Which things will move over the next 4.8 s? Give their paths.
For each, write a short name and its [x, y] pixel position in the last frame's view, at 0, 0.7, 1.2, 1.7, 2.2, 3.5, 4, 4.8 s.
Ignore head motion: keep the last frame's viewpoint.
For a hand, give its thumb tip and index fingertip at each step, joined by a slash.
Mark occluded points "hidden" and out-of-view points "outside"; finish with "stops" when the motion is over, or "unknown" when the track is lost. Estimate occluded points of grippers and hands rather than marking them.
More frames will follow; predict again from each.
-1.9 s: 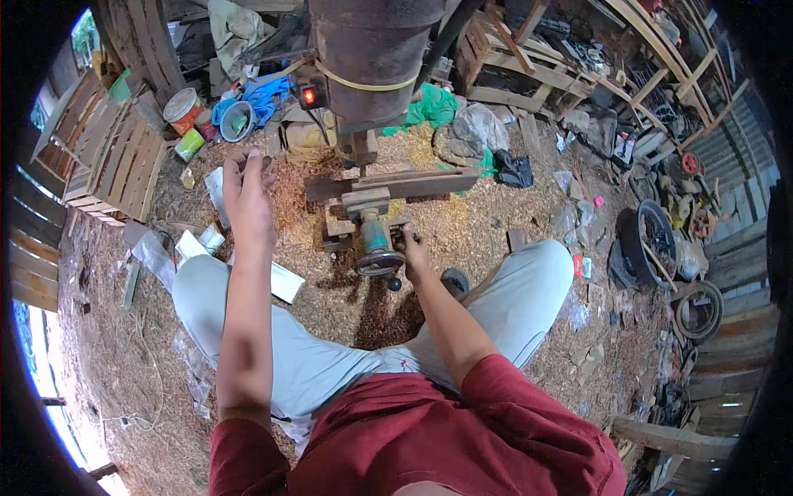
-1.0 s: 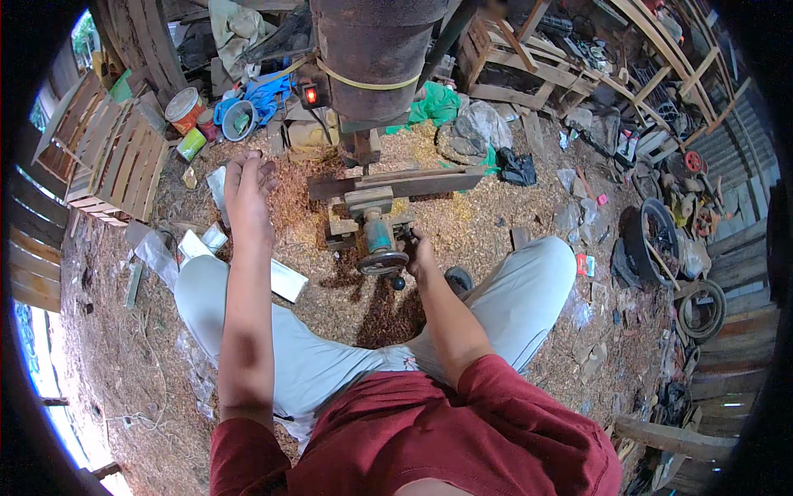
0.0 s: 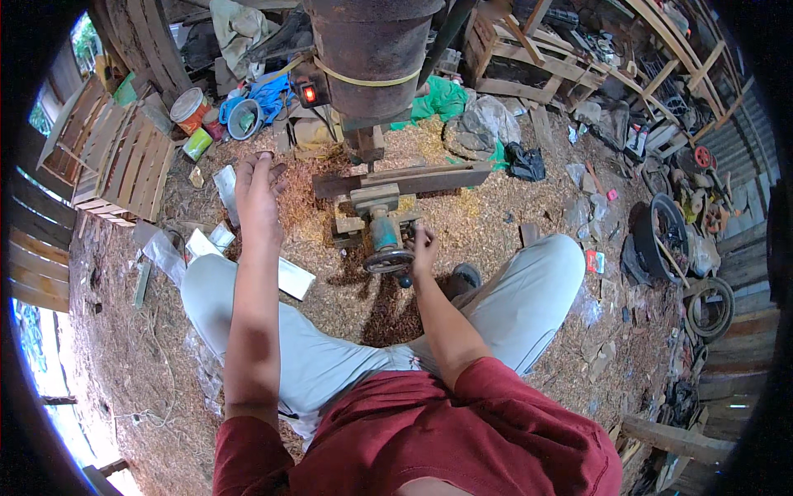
small dark wood piece: [266, 160] [274, 162] [283, 155] [270, 164] [281, 158] stops
left hand: [264, 156]/[263, 154] [273, 155]/[274, 154] [285, 147]/[287, 147] [272, 155]/[274, 155] [284, 149]/[286, 148] [281, 151]/[284, 152] [279, 154]/[282, 154] [286, 151]/[287, 150]
right hand: [425, 227]/[411, 230] [423, 222]/[417, 234] [420, 225]/[425, 229] [403, 226]/[415, 231] [425, 221]/[421, 228] [424, 220]/[412, 228] [426, 222]/[404, 231] [416, 222]/[419, 229]

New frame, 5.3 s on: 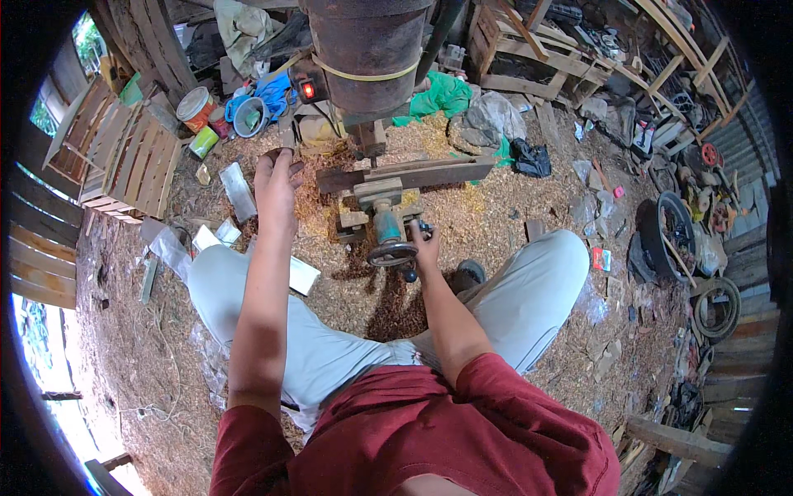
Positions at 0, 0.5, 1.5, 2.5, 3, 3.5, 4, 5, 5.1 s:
small dark wood piece: [284, 159] [287, 158] [301, 150] [393, 246] [396, 254] [395, 253] [397, 252] [384, 254] [394, 251]
green lever with black grip: [444, 26] [444, 26] [444, 26] [481, 117] [466, 166] [454, 16] stops
mortising machine with gray motor head: [368, 47] [368, 47] [368, 47] [366, 40] [363, 44] [361, 32] stops
left hand: [283, 151]/[287, 150] [288, 150]/[289, 150] [304, 153]/[309, 162] [378, 256]/[389, 241] [389, 267]/[403, 249] [391, 267]/[396, 251] [386, 266]/[391, 246] stops
right hand: [416, 220]/[418, 228] [433, 219]/[420, 233] [469, 28]/[476, 17] [583, 164]/[528, 181] [564, 229]/[504, 260] outside [429, 207]/[428, 215] [425, 219]/[406, 227] [420, 217]/[409, 227]

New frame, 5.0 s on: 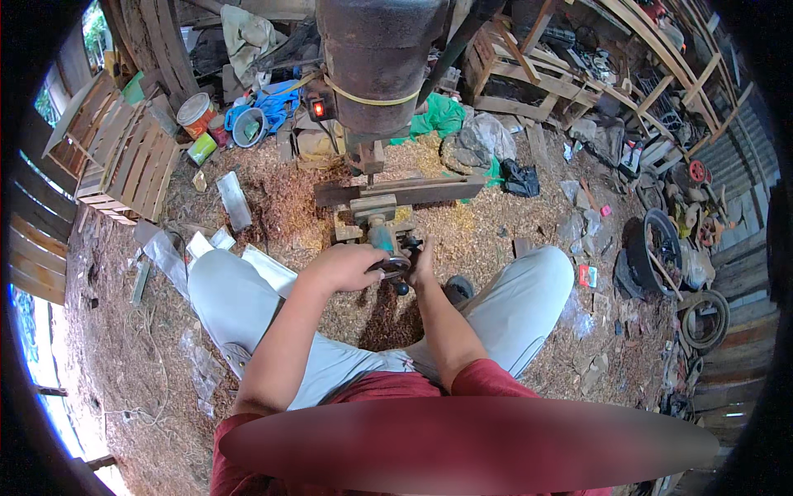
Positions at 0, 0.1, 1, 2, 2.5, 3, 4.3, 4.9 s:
small dark wood piece: [387, 264] [397, 262] [412, 251] [419, 201] [459, 204] [488, 206] hidden hidden
green lever with black grip: [456, 43] [456, 43] [456, 43] [473, 160] [493, 207] [443, 193] [444, 222] [435, 215]
mortising machine with gray motor head: [379, 62] [379, 62] [379, 62] [406, 48] [422, 55] [378, 66] [400, 90] [385, 99]
left hand: [380, 277]/[385, 259] [386, 275]/[390, 259] [407, 266]/[418, 254] [436, 194]/[443, 178] [526, 128]/[527, 128] [499, 210]/[492, 208] [478, 208]/[484, 194] [474, 222]/[477, 215]
right hand: [425, 233]/[407, 240] [421, 231]/[409, 240] [494, 98]/[486, 80] [522, 223]/[517, 214] [548, 229]/[511, 217] [516, 277]/[479, 294] [470, 271]/[450, 280] [456, 266]/[447, 272]

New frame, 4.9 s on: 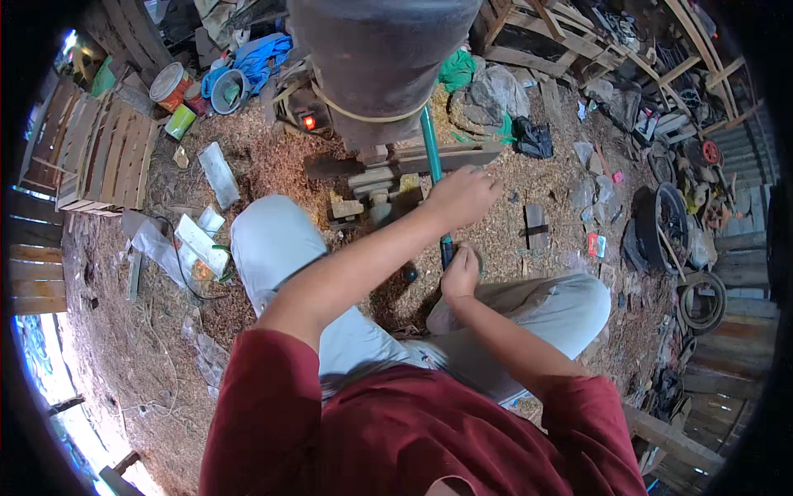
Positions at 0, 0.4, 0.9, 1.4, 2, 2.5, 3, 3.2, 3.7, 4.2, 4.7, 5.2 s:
green lever with black grip: [439, 186] [434, 182] [431, 187] [441, 176] [441, 185] [433, 182] [436, 176] [435, 173] [428, 178] [428, 179] [429, 177] [424, 174]
mortising machine with gray motor head: [378, 56] [373, 51] [363, 58] [370, 45] [390, 51] [373, 63] [369, 47] [364, 44] [352, 47] [350, 54] [346, 47] [329, 39]
left hand: [485, 200]/[489, 191] [492, 194]/[481, 187] [491, 194]/[479, 190] [507, 194]/[487, 193] [499, 188]/[481, 186] [497, 195]/[478, 196] [496, 193]/[478, 194] [502, 188]/[481, 191] [491, 191]/[471, 194] stops
right hand: [463, 245]/[453, 248] [453, 236]/[443, 241] [460, 237]/[450, 242] [472, 239]/[459, 254] [462, 241]/[455, 247] [460, 243]/[449, 252] [461, 240]/[451, 250] [463, 244]/[452, 254] [454, 238]/[446, 245] [451, 233]/[444, 240] [456, 239]/[446, 248] [455, 240]/[448, 246]

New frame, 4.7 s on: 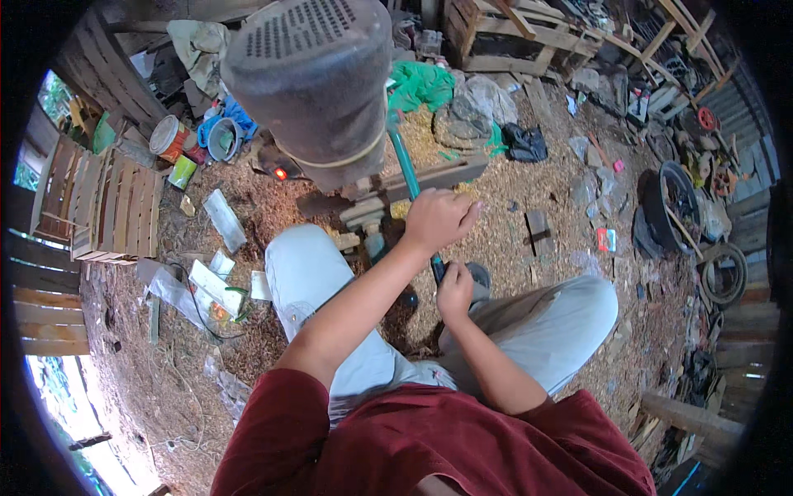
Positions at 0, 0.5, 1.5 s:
mortising machine with gray motor head: [313, 89] [294, 85] [272, 113]
right hand: [452, 258]/[445, 268] [452, 259]/[447, 266] [438, 276]/[438, 279]

